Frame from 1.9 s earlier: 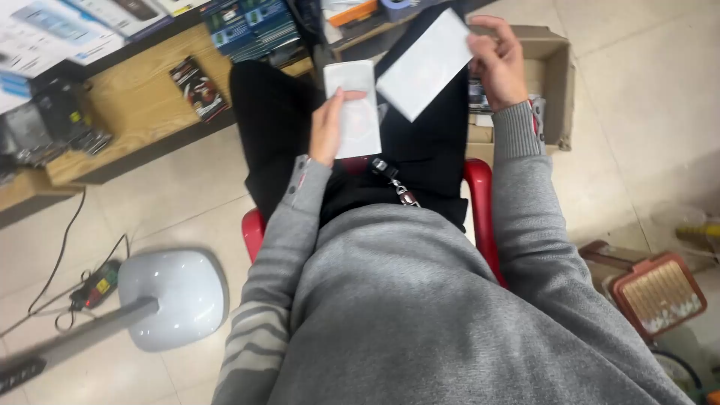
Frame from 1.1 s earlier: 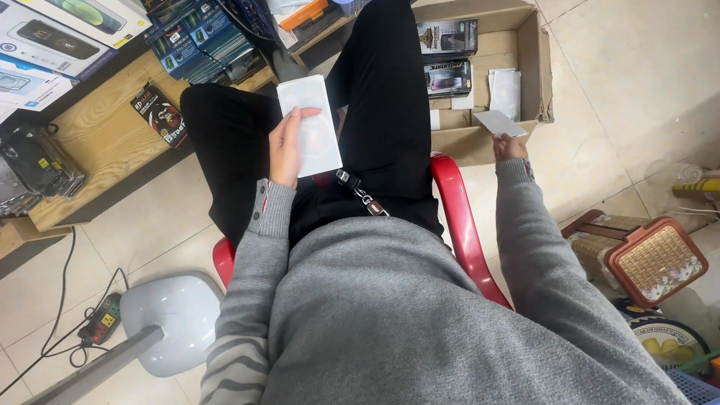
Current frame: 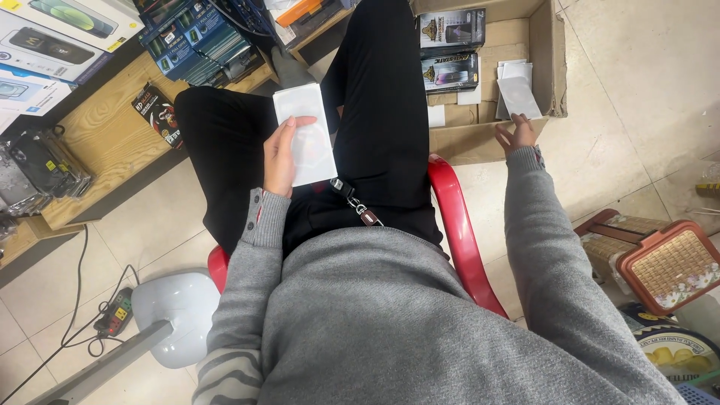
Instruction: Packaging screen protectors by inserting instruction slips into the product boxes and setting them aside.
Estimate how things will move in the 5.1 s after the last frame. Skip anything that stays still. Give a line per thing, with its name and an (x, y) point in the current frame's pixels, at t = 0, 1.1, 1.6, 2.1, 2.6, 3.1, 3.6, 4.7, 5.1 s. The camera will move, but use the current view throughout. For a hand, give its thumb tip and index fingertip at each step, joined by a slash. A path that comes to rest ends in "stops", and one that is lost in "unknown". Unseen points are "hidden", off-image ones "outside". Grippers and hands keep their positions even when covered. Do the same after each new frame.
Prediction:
stack of white paper sleeves: (305, 134) (306, 136) (298, 132) (299, 136) (294, 142) (278, 118) (276, 119) (285, 120) (274, 117)
white paper sleeve: hidden hidden hidden hidden hidden (306, 133) (307, 138) (318, 136) (301, 119)
left hand: (290, 121)/(314, 121) (293, 122)/(315, 121) (290, 130)/(297, 109) (296, 132)/(297, 110) (296, 134)/(284, 112) (306, 131)/(303, 117) (306, 139)/(307, 124) (303, 139)/(314, 131) (286, 125)/(298, 113)
right hand: (514, 114)/(522, 116) (527, 109)/(525, 110) (510, 38)/(509, 30) (305, 91)/(303, 67) (297, 96)/(297, 75) (303, 87)/(305, 72) (298, 82)/(299, 82) (359, 30)/(355, 30) (360, 28)/(350, 33)

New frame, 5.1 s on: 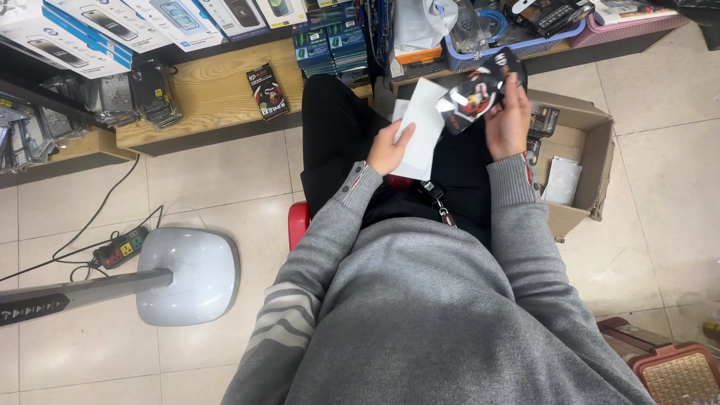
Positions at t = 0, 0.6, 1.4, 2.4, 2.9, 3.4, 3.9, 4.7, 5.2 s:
white paper sleeve: (422, 127) (425, 140) (420, 131) (414, 129) (426, 140) (420, 131) (429, 142) (424, 133) (428, 140)
black gorilla-print screen protector: (480, 90) (448, 99) (435, 83) (429, 83) (448, 100) (438, 85) (450, 105) (443, 90) (447, 101)
left hand: (412, 126)/(417, 123) (420, 126)/(427, 130) (414, 118)/(421, 114) (407, 118)/(415, 115) (421, 128)/(430, 127) (414, 119)/(421, 115) (429, 130)/(436, 127) (418, 121)/(425, 117) (426, 128)/(433, 120)
right hand: (512, 76)/(499, 77) (470, 87)/(481, 58) (447, 99)/(434, 92) (425, 124)/(413, 105) (478, 83)/(488, 55) (420, 129)/(410, 113) (475, 81)/(480, 55) (423, 119)/(413, 109) (468, 83)/(480, 54)

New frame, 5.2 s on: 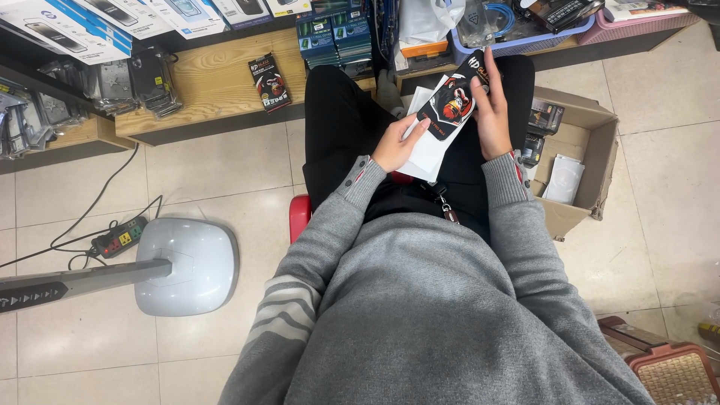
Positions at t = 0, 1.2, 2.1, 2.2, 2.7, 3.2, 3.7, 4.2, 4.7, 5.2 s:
stack of white paper sleeves: (414, 117) (410, 113) (408, 112) (410, 113) (411, 114) (409, 112) (412, 113) (398, 112) (407, 111) (410, 111)
white paper sleeve: (433, 135) (429, 131) (430, 128) (431, 131) (431, 132) (429, 128) (433, 133) (418, 120) (427, 126) (430, 124)
black gorilla-print screen protector: (453, 96) (450, 89) (451, 86) (453, 91) (454, 91) (450, 85) (452, 91) (431, 71) (448, 80) (458, 88)
left hand: (432, 122)/(438, 115) (429, 118)/(433, 112) (420, 116)/(429, 116) (424, 120)/(431, 120) (424, 120)/(433, 120) (424, 115)/(429, 110) (431, 121)/(436, 113) (407, 108)/(415, 104) (418, 115)/(426, 113) (431, 127)/(432, 112)
right hand: (475, 77)/(489, 48) (481, 77)/(489, 49) (457, 92)/(448, 74) (471, 83)/(472, 57) (447, 100)/(444, 72) (435, 107)/(421, 98) (481, 77)/(496, 47) (431, 127)/(416, 109) (472, 83)/(506, 48) (472, 85)/(467, 86)

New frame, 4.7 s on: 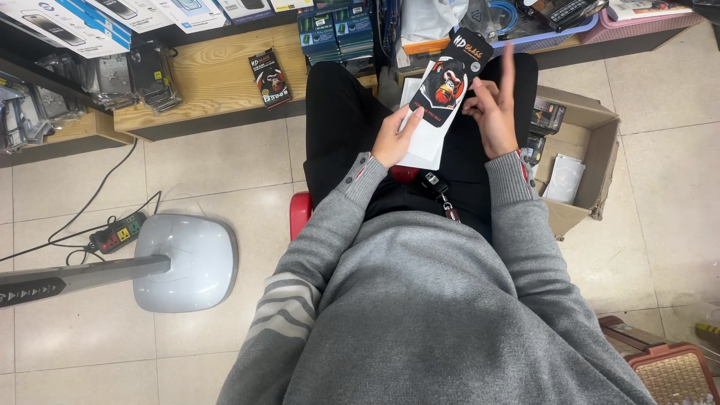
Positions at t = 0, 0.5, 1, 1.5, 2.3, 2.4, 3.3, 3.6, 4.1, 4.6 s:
white paper sleeve: (430, 124) (433, 122) (432, 125) (423, 139) (426, 141) (427, 143) (427, 145) (425, 144) (422, 140) (437, 122)
black gorilla-print screen protector: (451, 78) (462, 86) (465, 93) (477, 80) (476, 72) (469, 77) (460, 89) (450, 91) hidden hidden
left hand: (421, 113)/(429, 111) (434, 125)/(434, 109) (417, 106)/(430, 107) (422, 115)/(430, 113) (425, 118)/(432, 112) (426, 119)/(433, 113) (427, 123)/(436, 118) (425, 118)/(433, 114) stops
right hand: (475, 80)/(510, 45) (476, 83)/(470, 84) (476, 82)/(470, 83) (491, 78)/(488, 77) (484, 78)/(484, 76) (477, 82)/(474, 75) (462, 96)/(484, 57) (457, 99)/(463, 74) (445, 114)/(440, 97) (465, 92)/(461, 81)

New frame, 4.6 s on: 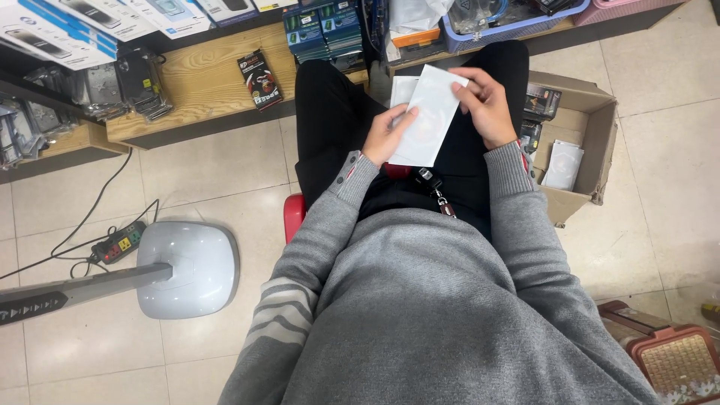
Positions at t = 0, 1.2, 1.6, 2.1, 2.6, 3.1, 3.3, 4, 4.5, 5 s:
stack of white paper sleeves: (405, 99) (418, 124) (415, 126) (416, 127) (416, 125) (412, 122) (398, 109) stops
white paper sleeve: (428, 117) (561, 191) (565, 189) (562, 167) stops
black gorilla-print screen protector: hidden hidden hidden hidden hidden hidden hidden hidden (469, 76) (487, 55)
left hand: (415, 111)/(423, 111) (415, 111)/(428, 115) (412, 112)/(425, 116) (415, 115)/(426, 119) (415, 123)/(423, 108) (420, 123)/(415, 102) (415, 119)/(407, 95) (427, 121)/(420, 114) (423, 127)/(425, 122) (417, 123)/(418, 112)
right hand: (453, 86)/(449, 74) (560, 200)/(560, 207) (560, 197)/(570, 207) (556, 191)/(565, 195) (567, 148)/(569, 141) (440, 79)/(441, 78) (438, 87)/(438, 85) (447, 79)/(445, 82) (489, 60)/(486, 66) (511, 55)/(508, 58)

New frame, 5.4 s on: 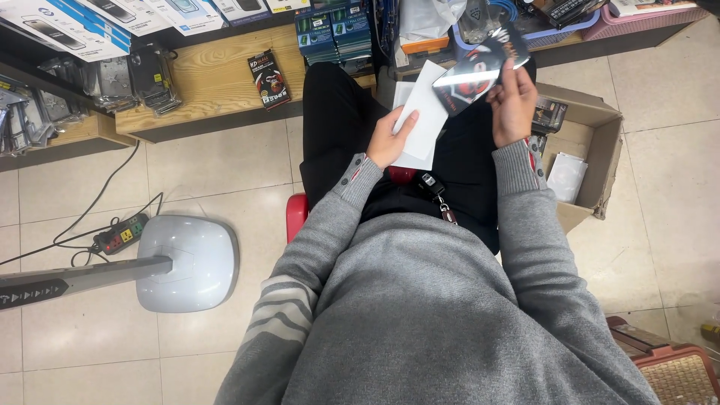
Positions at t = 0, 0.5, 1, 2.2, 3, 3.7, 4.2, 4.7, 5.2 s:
white paper sleeve: (424, 111) (425, 126) (414, 118) (423, 125) (424, 124) (419, 121) (427, 129) (419, 120) (427, 128)
black gorilla-print screen protector: (480, 72) (451, 88) (430, 72) (446, 85) (450, 84) (441, 77) (452, 93) (440, 78) (451, 87)
right hand: (507, 62)/(499, 76) (473, 73)/(496, 41) (431, 104)/(424, 75) (472, 73)/(485, 40) (460, 81)/(454, 61) (418, 124)/(408, 100) (482, 66)/(493, 35) (419, 127)/(407, 100) (468, 74)/(465, 51)

